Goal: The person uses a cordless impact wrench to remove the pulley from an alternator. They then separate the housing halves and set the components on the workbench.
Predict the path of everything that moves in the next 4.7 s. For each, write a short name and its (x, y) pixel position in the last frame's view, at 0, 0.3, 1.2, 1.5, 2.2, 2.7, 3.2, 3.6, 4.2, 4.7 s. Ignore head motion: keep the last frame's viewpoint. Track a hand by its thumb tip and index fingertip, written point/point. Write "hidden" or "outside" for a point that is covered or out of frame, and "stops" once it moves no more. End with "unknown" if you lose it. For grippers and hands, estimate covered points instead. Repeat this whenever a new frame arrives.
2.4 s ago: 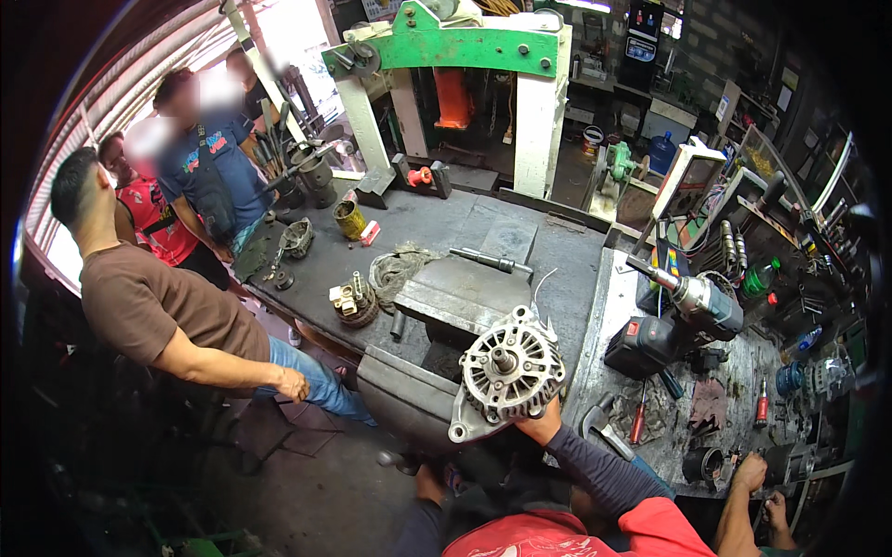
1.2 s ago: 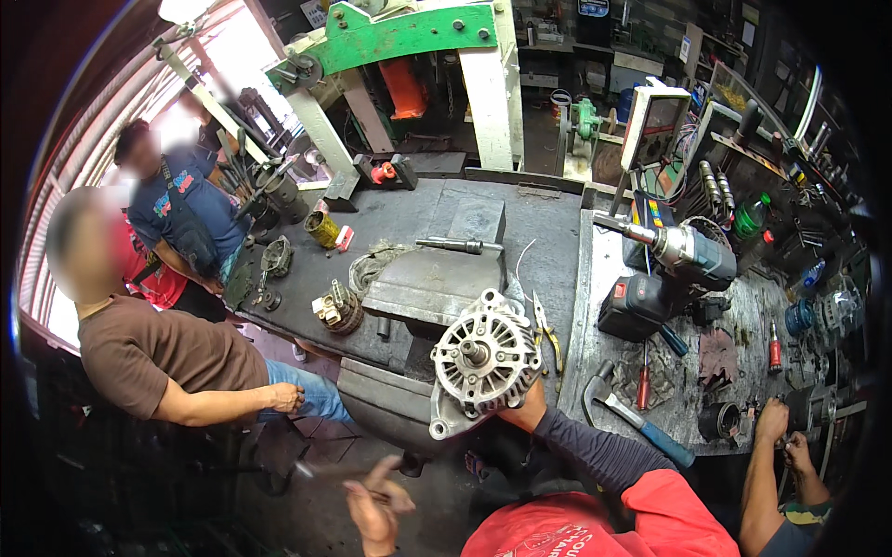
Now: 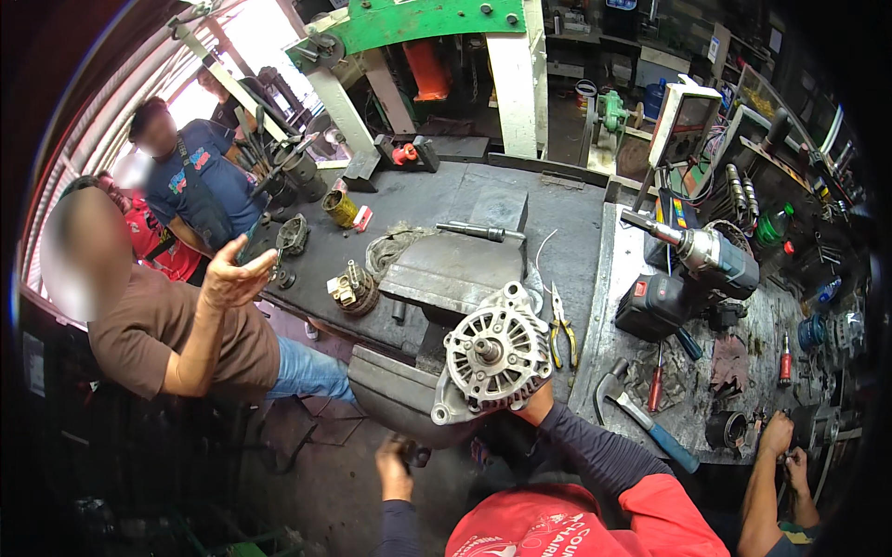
bench vise handle bar: (414, 454) (463, 464) (426, 457) (426, 457) (372, 446) (493, 490) (432, 458) (408, 478) (418, 461) (418, 461)
left hand: (398, 438)/(403, 431) (481, 482)/(483, 484) (465, 334)/(452, 290) (500, 323)/(519, 303) (345, 434)/(336, 422) (487, 506)/(499, 475) (462, 448)/(455, 438) (386, 469)/(425, 461) (344, 387)/(342, 366) (471, 325)/(465, 306)
right hand: (485, 385)/(489, 361) (491, 383)/(490, 360) (471, 382)/(474, 349) (466, 380)/(468, 349) (480, 379)/(480, 346) unknown

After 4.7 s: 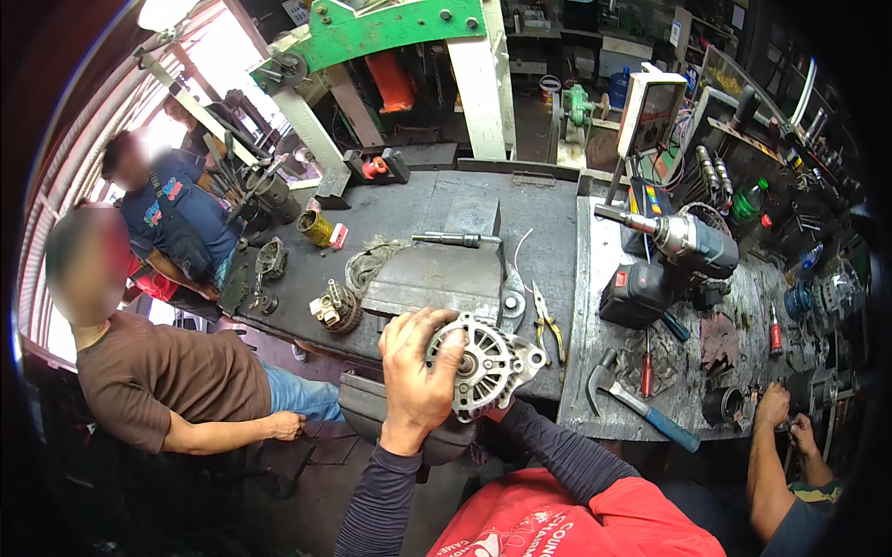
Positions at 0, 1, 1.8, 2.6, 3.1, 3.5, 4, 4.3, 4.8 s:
silver alternator housing half: (477, 365) (474, 366) (475, 366) (479, 367) (466, 355) (457, 355) (440, 349) (310, 397) (352, 421)
alternator claw-pole rotor with shaft: hidden hidden hidden hidden hidden (512, 395) (554, 398) (566, 383) (501, 327)
left hand: (456, 335)/(448, 316) (466, 341)/(446, 320) (466, 340)/(445, 318) (471, 342)/(445, 318) (459, 334)/(431, 315) (463, 385)/(433, 334) (444, 404)/(408, 351) (247, 423)/(269, 381) (282, 422)/(315, 394)

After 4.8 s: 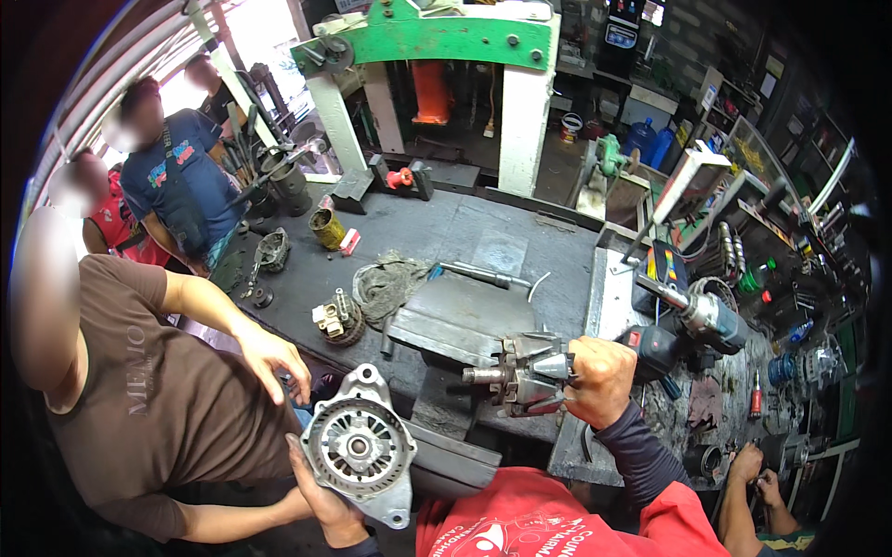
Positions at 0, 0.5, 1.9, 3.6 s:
silver alternator housing half: (358, 448) (365, 451) (376, 416) (433, 432)
alternator claw-pole rotor with shaft: (527, 375) (493, 371) (412, 345) hidden
left hand: (282, 442)/(320, 415) (288, 443)/(325, 426) (378, 388)/(341, 369) (382, 379)/(394, 376)
right hand: (566, 378)/(578, 366) (524, 343)/(537, 345) (463, 320)/(462, 307) outside

